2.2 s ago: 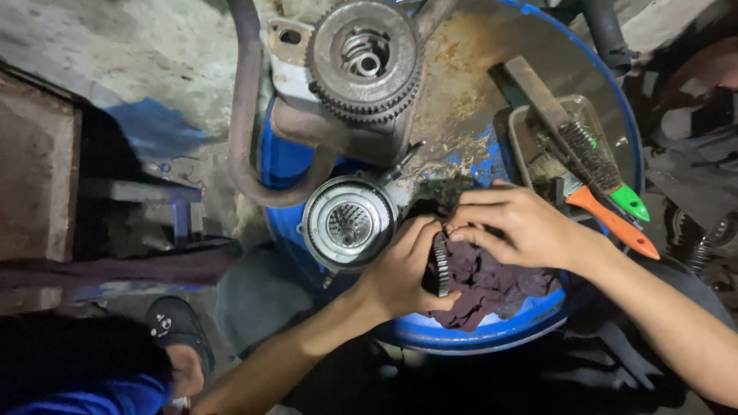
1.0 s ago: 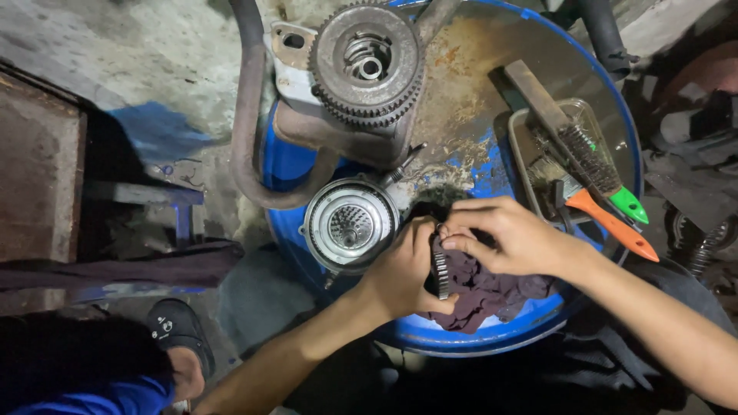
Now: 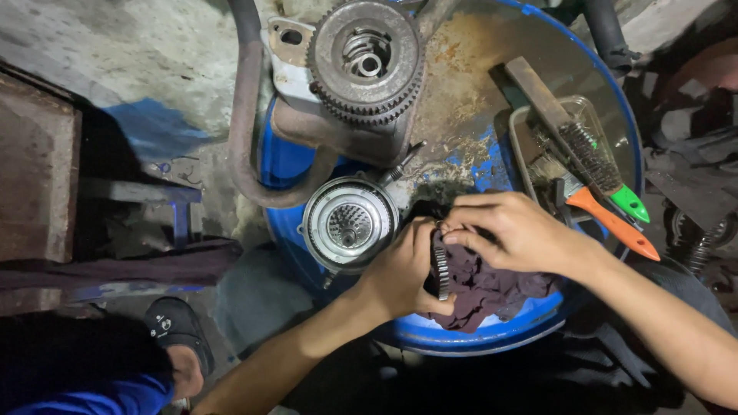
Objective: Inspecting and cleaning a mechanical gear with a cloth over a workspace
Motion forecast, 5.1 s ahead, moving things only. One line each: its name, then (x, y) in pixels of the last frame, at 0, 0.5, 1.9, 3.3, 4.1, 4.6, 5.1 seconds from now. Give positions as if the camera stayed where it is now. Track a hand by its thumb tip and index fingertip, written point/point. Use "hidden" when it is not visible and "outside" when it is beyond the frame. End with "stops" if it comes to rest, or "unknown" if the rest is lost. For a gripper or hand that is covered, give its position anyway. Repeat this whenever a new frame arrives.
left hand: (462, 297)/(440, 231) (460, 295)/(436, 228) (457, 302)/(442, 231) (444, 287)/(442, 233) (449, 287)/(441, 220) (458, 293)/(440, 226) (454, 294)/(436, 227)

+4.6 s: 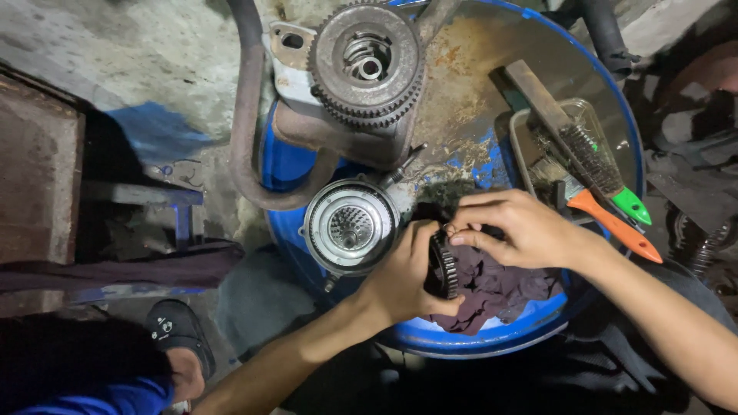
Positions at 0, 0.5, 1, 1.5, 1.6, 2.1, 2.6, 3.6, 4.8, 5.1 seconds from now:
right hand: (452, 236)/(451, 241) (441, 237)/(449, 245) (438, 237)/(444, 245) (441, 236)/(447, 242) (440, 236)/(447, 243) (435, 236)/(444, 243) (439, 231)/(440, 240) (443, 231)/(446, 238) (437, 235)/(448, 244) (438, 240)/(448, 246)

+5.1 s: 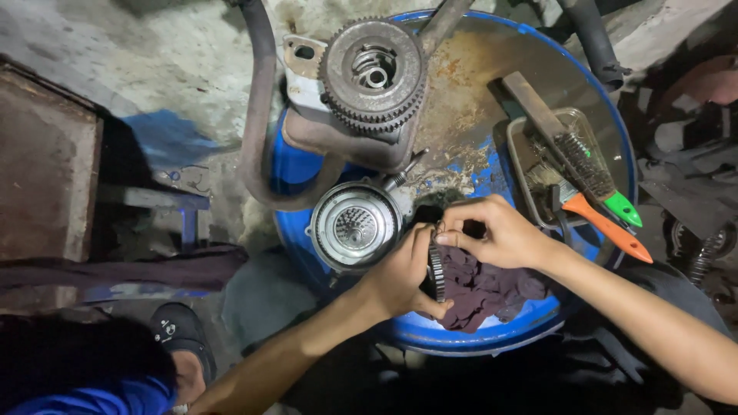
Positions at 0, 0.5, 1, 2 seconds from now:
left hand: (451, 303)/(439, 234) (458, 313)/(443, 226) stops
right hand: (437, 238)/(446, 244) (454, 233)/(448, 236) (449, 238)/(442, 231) (455, 226)/(482, 238)

